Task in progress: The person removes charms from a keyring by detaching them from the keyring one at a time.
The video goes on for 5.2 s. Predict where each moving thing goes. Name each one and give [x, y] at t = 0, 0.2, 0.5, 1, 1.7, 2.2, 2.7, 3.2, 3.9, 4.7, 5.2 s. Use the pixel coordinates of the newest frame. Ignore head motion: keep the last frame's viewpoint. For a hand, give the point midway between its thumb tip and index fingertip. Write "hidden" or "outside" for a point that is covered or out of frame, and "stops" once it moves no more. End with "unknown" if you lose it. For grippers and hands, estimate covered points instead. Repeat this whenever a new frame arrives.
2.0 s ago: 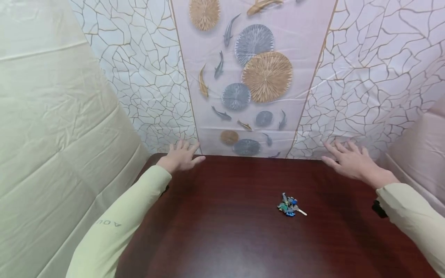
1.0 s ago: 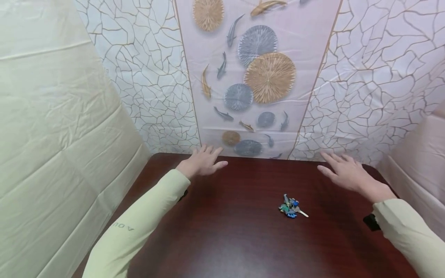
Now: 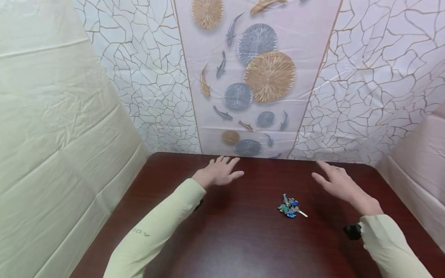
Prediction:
keyring with a bunch of charms: [289, 207] [289, 207] [289, 207] [289, 207] [289, 207] [289, 207] [288, 207] [285, 208] [283, 209] [275, 204] [271, 198]
left hand: [245, 164] [247, 166] [252, 167] [262, 175] [278, 188] [285, 199] [288, 207] [284, 212] [280, 208] [275, 195] [270, 190]
right hand: [317, 167] [315, 170] [312, 173] [307, 182] [301, 194] [297, 202] [293, 208] [289, 210] [288, 212] [284, 201] [279, 192]

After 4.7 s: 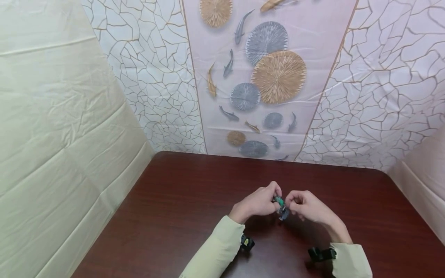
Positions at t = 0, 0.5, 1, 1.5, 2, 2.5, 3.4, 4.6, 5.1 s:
keyring with a bunch of charms: [282, 208] [277, 203] [277, 200] [277, 198] [277, 194] [275, 194] [274, 193] [264, 193] [262, 195]
left hand: [282, 199] [277, 194] [278, 191] [279, 187] [277, 184] [274, 181] [271, 187] [268, 181] [265, 181]
right hand: [291, 205] [286, 197] [286, 192] [287, 190] [289, 189] [286, 188] [285, 187] [272, 189] [270, 190]

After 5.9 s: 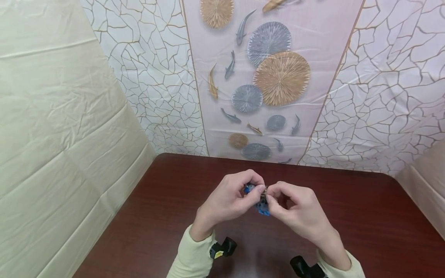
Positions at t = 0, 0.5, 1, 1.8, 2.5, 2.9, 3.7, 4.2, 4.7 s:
keyring with a bunch of charms: [263, 203] [265, 201] [266, 197] [270, 198] [273, 201] [272, 201] [268, 205] [266, 205] [269, 201]
small blue charm: [249, 188] [250, 190] [252, 186] [257, 188] [258, 191] [257, 190] stops
left hand: [267, 189] [269, 191] [270, 189] [275, 189] [277, 192] [277, 191] [272, 195] stops
right hand: [273, 200] [276, 195] [275, 190] [281, 190] [281, 185] [281, 186] [275, 188] [278, 190] [279, 189]

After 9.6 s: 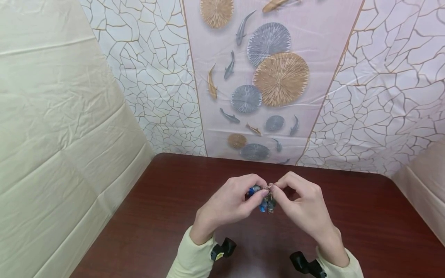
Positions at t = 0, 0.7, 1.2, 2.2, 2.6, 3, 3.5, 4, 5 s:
small blue charm: [254, 190] [254, 192] [254, 190] [250, 187] [244, 186] [232, 184] hidden hidden [208, 194]
left hand: [271, 192] [270, 194] [271, 191] [267, 189] [260, 187] [248, 185] [237, 182] [231, 182] [216, 187]
right hand: [277, 189] [271, 187] [275, 189] [279, 186] [281, 184] stops

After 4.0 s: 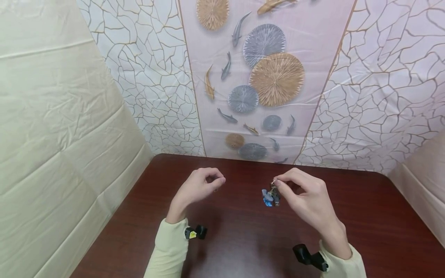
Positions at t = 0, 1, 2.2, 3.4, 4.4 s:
small blue charm: hidden [206, 193] [205, 202] stops
left hand: [229, 181] [214, 186] [213, 196] [216, 186] [229, 179]

